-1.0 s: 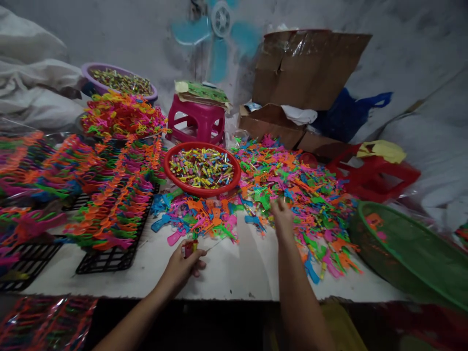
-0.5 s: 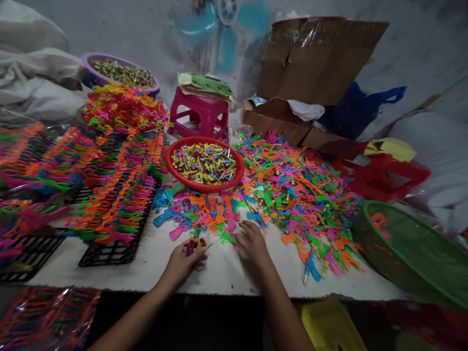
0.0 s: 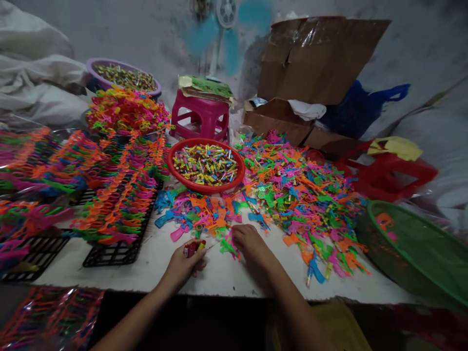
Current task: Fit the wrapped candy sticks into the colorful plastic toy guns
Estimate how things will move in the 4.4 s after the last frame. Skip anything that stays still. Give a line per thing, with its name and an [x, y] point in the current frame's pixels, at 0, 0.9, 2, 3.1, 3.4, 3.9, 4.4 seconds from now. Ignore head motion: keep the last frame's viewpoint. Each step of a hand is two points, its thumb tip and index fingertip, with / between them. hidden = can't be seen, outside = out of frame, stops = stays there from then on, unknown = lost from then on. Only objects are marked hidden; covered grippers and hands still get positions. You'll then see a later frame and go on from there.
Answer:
green toy gun: [226, 246] hidden hidden [219, 248] [221, 244] [222, 236] [301, 190]
left hand: [208, 248]/[204, 242] [210, 246]/[208, 237] [208, 248]/[203, 240] [207, 243]/[206, 247] [208, 245]/[204, 238] [214, 253]/[212, 250] [211, 247]/[208, 241]
right hand: [234, 241]/[230, 236] [228, 236]/[228, 243] [272, 196]/[269, 193] [226, 248]/[219, 243] [225, 235]/[221, 248] [219, 242]/[218, 255] [294, 196]/[282, 194]

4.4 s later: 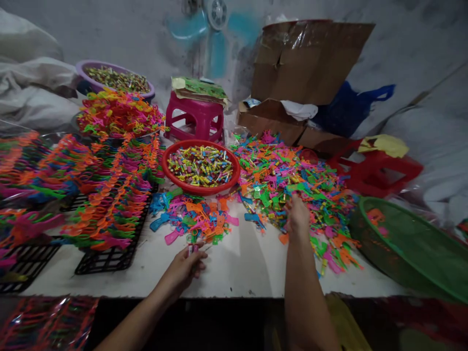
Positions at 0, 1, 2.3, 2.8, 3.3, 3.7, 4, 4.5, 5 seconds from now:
bunch of wrapped candy sticks: [193, 249] [205, 251] [194, 247] [195, 244] [203, 246] hidden hidden hidden hidden
pink toy gun: [230, 219] [221, 239] hidden hidden hidden hidden hidden hidden hidden
orange toy gun: hidden hidden hidden [227, 224] [219, 235] [270, 199] hidden hidden hidden
left hand: [207, 249]/[204, 243] [212, 249]/[213, 242] [203, 245]/[202, 240] [205, 244]/[206, 236] [210, 250]/[210, 242] [204, 249]/[206, 233] [202, 252]/[203, 234] [208, 273]/[219, 249] [215, 253]/[221, 233]
right hand: [288, 195]/[277, 194] [225, 244]/[221, 251] [239, 199]/[242, 204] [229, 227]/[230, 238] [215, 247]/[214, 257] [268, 203]/[266, 207] [255, 178]/[256, 174] [212, 182]/[211, 171] [225, 163]/[227, 164]

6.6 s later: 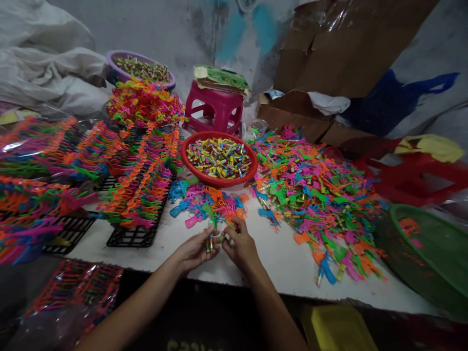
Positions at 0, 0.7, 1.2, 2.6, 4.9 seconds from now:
bunch of wrapped candy sticks: [215, 241] [216, 242] [218, 240] [205, 234] [208, 236]
left hand: [214, 227]/[217, 231] [220, 247]/[222, 243] [226, 245]/[227, 240] [219, 238]/[212, 236] [224, 238]/[219, 236]
right hand: [226, 239]/[222, 233] [227, 266]/[215, 259] [217, 259]/[217, 225] [246, 230]/[239, 223] unknown

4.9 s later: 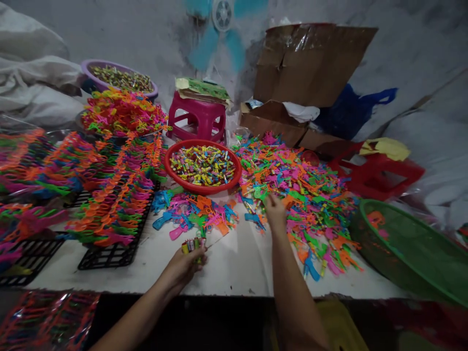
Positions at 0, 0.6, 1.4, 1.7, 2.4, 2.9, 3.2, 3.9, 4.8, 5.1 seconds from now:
bunch of wrapped candy sticks: [193, 246] [194, 244] [196, 244] [195, 244] [196, 247] [200, 255] [191, 242] [191, 243] [189, 242] [182, 237]
blue toy gun: [230, 211] [231, 212] [220, 239] [221, 241] hidden hidden hidden hidden hidden hidden
orange toy gun: hidden hidden hidden hidden [230, 234] [222, 240] [276, 187] hidden hidden hidden
pink toy gun: hidden hidden hidden hidden hidden hidden hidden [242, 204] [222, 244] [214, 251]
blue toy gun: hidden hidden hidden hidden hidden hidden [229, 213] [248, 210] [216, 256] [220, 263]
left hand: [209, 246]/[205, 244] [208, 244]/[207, 242] [213, 247]/[213, 244] [210, 244]/[211, 242] [213, 249]/[213, 242] [216, 257]/[217, 255] [206, 243]/[205, 239] [204, 241]/[204, 247] [207, 241]/[202, 246] [201, 238]/[198, 242]

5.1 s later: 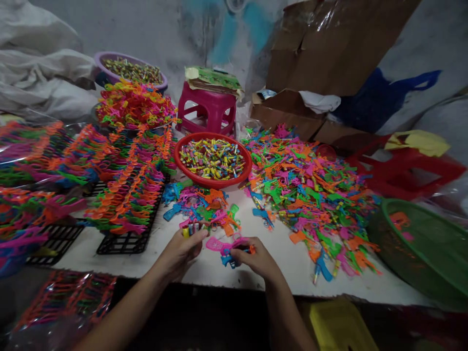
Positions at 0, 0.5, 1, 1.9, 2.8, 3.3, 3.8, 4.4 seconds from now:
bunch of wrapped candy sticks: [192, 230] [194, 238] [200, 251] [203, 259] [207, 242] [204, 244] [199, 237] [200, 239]
pink toy gun: [224, 246] [221, 238] [226, 241] [228, 249] [236, 235] [232, 238] [287, 186] hidden
blue toy gun: [230, 258] [227, 245] [230, 245] [230, 252] hidden hidden hidden hidden
green toy gun: hidden hidden hidden hidden hidden hidden [220, 216] [242, 231]
left hand: [211, 232]/[207, 236] [215, 238]/[209, 238] [216, 250]/[216, 246] [216, 258]/[220, 253] [221, 242]/[219, 235] [222, 247]/[217, 242] [214, 240]/[211, 236] [212, 240]/[208, 238]
right hand: [229, 250]/[229, 257] [235, 236]/[236, 237] [239, 241]/[243, 242] [239, 244]/[253, 234] [234, 231]/[235, 245] [228, 238]/[231, 256] [288, 197]/[278, 200] [250, 234]/[245, 226]

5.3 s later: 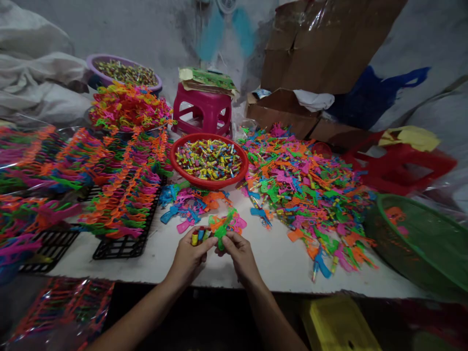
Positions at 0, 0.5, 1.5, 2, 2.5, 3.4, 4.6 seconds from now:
bunch of wrapped candy sticks: [200, 237] [201, 241] [205, 238] [210, 240] [209, 244] [199, 238] [215, 237]
orange toy gun: hidden hidden [239, 237] [235, 233] [230, 238] [291, 195] hidden
pink toy gun: [239, 223] [239, 223] [239, 223] [239, 223] [239, 223] [239, 223] [226, 238]
left hand: [219, 235]/[210, 230] [217, 240]/[214, 232] [213, 239]/[210, 235] [219, 239]/[219, 234] [220, 244]/[220, 234] [209, 236]/[208, 231] [217, 239]/[220, 232]
right hand: [224, 237]/[221, 238] [223, 237]/[225, 247] [237, 227]/[242, 217] [234, 230]/[228, 237] [230, 232]/[228, 244] [280, 198]/[274, 197] [229, 232]/[227, 241]

